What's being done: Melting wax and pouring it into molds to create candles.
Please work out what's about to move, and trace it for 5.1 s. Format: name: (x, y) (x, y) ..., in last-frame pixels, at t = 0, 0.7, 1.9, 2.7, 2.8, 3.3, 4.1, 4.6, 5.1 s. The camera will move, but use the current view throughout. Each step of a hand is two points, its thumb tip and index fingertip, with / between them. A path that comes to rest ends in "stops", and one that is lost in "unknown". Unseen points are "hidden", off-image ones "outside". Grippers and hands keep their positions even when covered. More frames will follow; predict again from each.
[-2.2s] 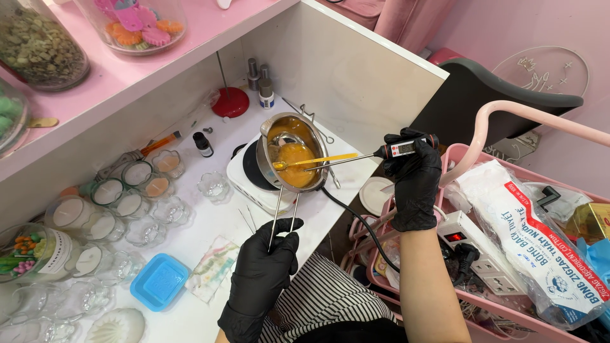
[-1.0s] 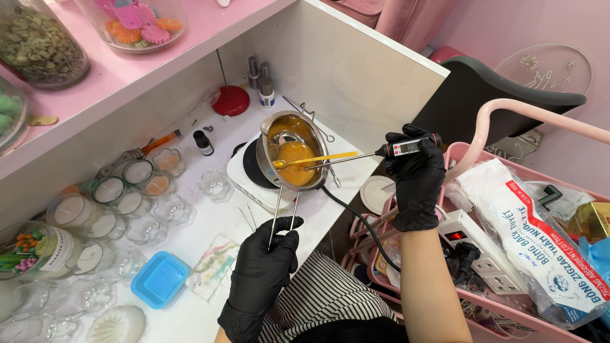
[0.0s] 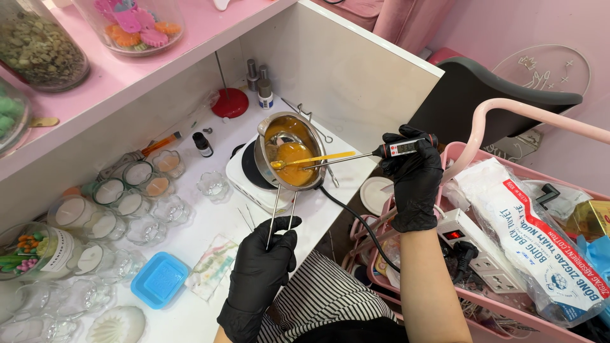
right hand: (423, 140)/(406, 130) (426, 139)/(404, 129) (425, 141)/(405, 130) (426, 140)/(406, 127) (425, 139)/(406, 128) (425, 139)/(405, 128) (424, 139)/(405, 128) (423, 136)/(407, 125) (399, 141)/(406, 125)

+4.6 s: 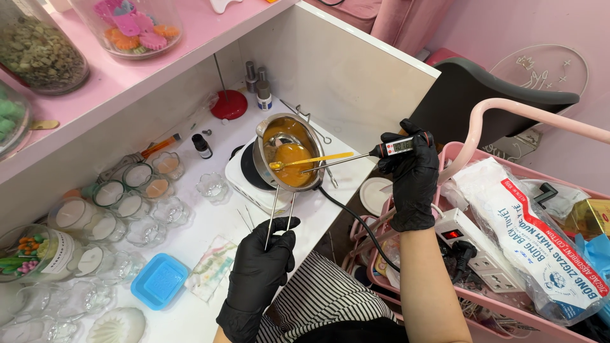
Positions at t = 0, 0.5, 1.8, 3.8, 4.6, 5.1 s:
steel melting pot with wire handle: (289, 152) (288, 155) (263, 159) (263, 159) (260, 159) (188, 238)
digital probe thermometer: (392, 149) (393, 150) (403, 152) (432, 201) hidden hidden
stained paper tissue: (210, 268) (210, 268) (210, 268) (233, 228) (206, 238) (206, 238)
left hand: (291, 235)/(298, 223) (289, 237)/(295, 224) (227, 249)/(238, 231) (217, 238)/(202, 233) (271, 204)/(286, 206) (213, 315)/(237, 312)
right hand: (420, 135)/(405, 125) (397, 141)/(404, 124) (390, 152)/(414, 138) (407, 228)/(417, 217) (342, 176)/(340, 163) (312, 177)/(306, 167)

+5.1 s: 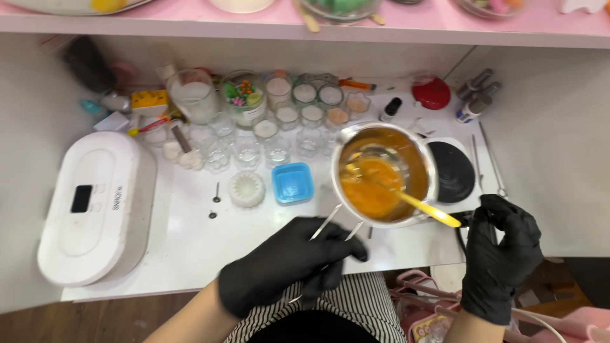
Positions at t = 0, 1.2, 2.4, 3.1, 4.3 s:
steel melting pot with wire handle: (383, 175) (174, 215) (185, 220) (197, 217) (198, 212)
long gold spoon: (405, 197) (405, 197) (253, 191) (270, 198) (275, 196)
left hand: (348, 245)/(358, 260) (198, 297)/(219, 289) (207, 296)/(221, 295) (213, 304)/(224, 291) (208, 295)/(220, 284)
right hand: (476, 214)/(484, 203) (273, 237)/(275, 208) (280, 192)/(274, 183) (294, 198)/(285, 187) (306, 199)/(297, 187)

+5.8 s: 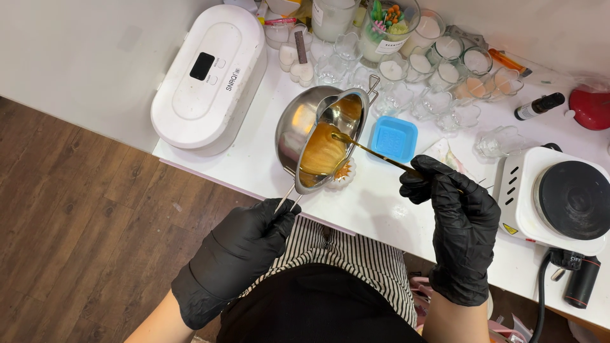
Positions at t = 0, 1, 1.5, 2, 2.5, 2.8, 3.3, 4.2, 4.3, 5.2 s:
steel melting pot with wire handle: (322, 138) (324, 138) (326, 138) (328, 138) (327, 137) (322, 137) (322, 137) (308, 141) (308, 143) (317, 136)
long gold spoon: (389, 160) (390, 161) (390, 160) (390, 159) (390, 158) (389, 158) (374, 148) (355, 150) stops
flower-shaped clear glass cup: (496, 143) (496, 143) (496, 143) (496, 143) (496, 143) (496, 143) (496, 143) (505, 148) (506, 148) (413, 199)
left hand: (290, 223)/(301, 209) (290, 224)/(300, 208) (291, 224)/(301, 208) (294, 225)/(302, 208) (291, 224)/(302, 207) (289, 225)/(304, 212) (293, 219)/(305, 219) (277, 222)/(284, 215) (276, 222)/(284, 217) (284, 211)/(295, 213)
right hand: (440, 181)/(426, 162) (442, 182)/(426, 163) (442, 180)/(426, 163) (442, 179)/(426, 162) (442, 179)/(427, 162) (441, 178)/(427, 161) (417, 150)/(401, 140) (457, 151)/(487, 132) (464, 155)/(496, 135) (401, 223)/(402, 206)

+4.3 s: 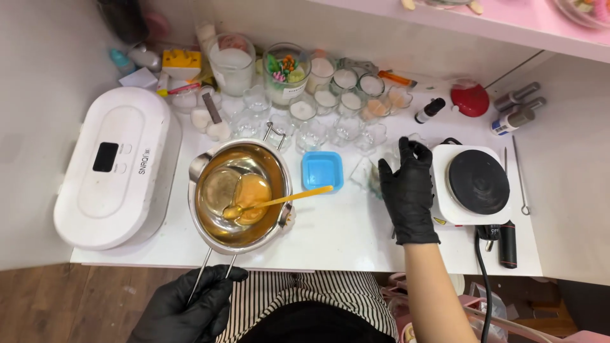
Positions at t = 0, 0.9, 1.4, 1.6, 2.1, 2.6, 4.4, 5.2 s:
steel melting pot with wire handle: (240, 195) (243, 191) (240, 192) (227, 195) (213, 208) (218, 217) hidden hidden
flower-shaped clear glass cup: (410, 150) (350, 220) stops
left hand: (229, 288)/(237, 278) (230, 278)/(244, 274) (230, 280)/(249, 276) (219, 288)/(237, 279) (209, 298)/(231, 291) (206, 298)/(228, 294) outside outside
right hand: (383, 162)/(400, 139) (349, 243)/(344, 228) (349, 246)/(347, 224) (363, 232)/(364, 214) (327, 223)/(323, 208) (367, 211)/(364, 197) outside outside

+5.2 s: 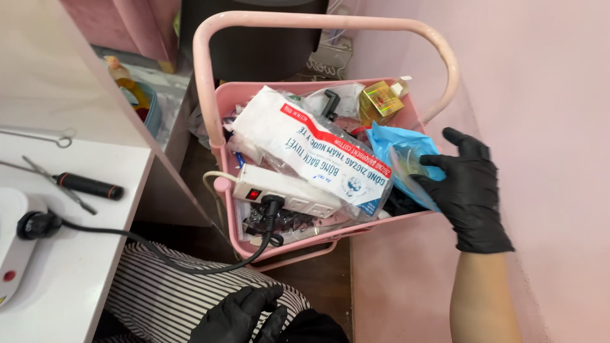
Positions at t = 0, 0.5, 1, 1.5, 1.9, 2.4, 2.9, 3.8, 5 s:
blue plastic zip bag: (402, 160) (425, 177) (434, 187) (422, 185) (419, 186) (433, 196) (437, 219) (437, 219) hidden
short white candle wick: hidden hidden hidden hidden hidden (441, 192) (393, 232) (222, 299) (122, 342)
left hand: (282, 315)/(281, 283) (287, 299)/(285, 276) (431, 221)/(441, 204) (408, 218)/(408, 219) (409, 222)/(405, 222) (408, 227)/(414, 225) (400, 250)/(387, 220) (201, 311)/(192, 286) outside/(118, 338)
right hand: (423, 178)/(426, 156) (446, 203)/(443, 190) (458, 212)/(453, 200) (430, 188)/(434, 179) (424, 187)/(424, 179) (456, 197)/(458, 185) (405, 240)/(420, 224) (244, 296)/(241, 280) outside/(113, 331)

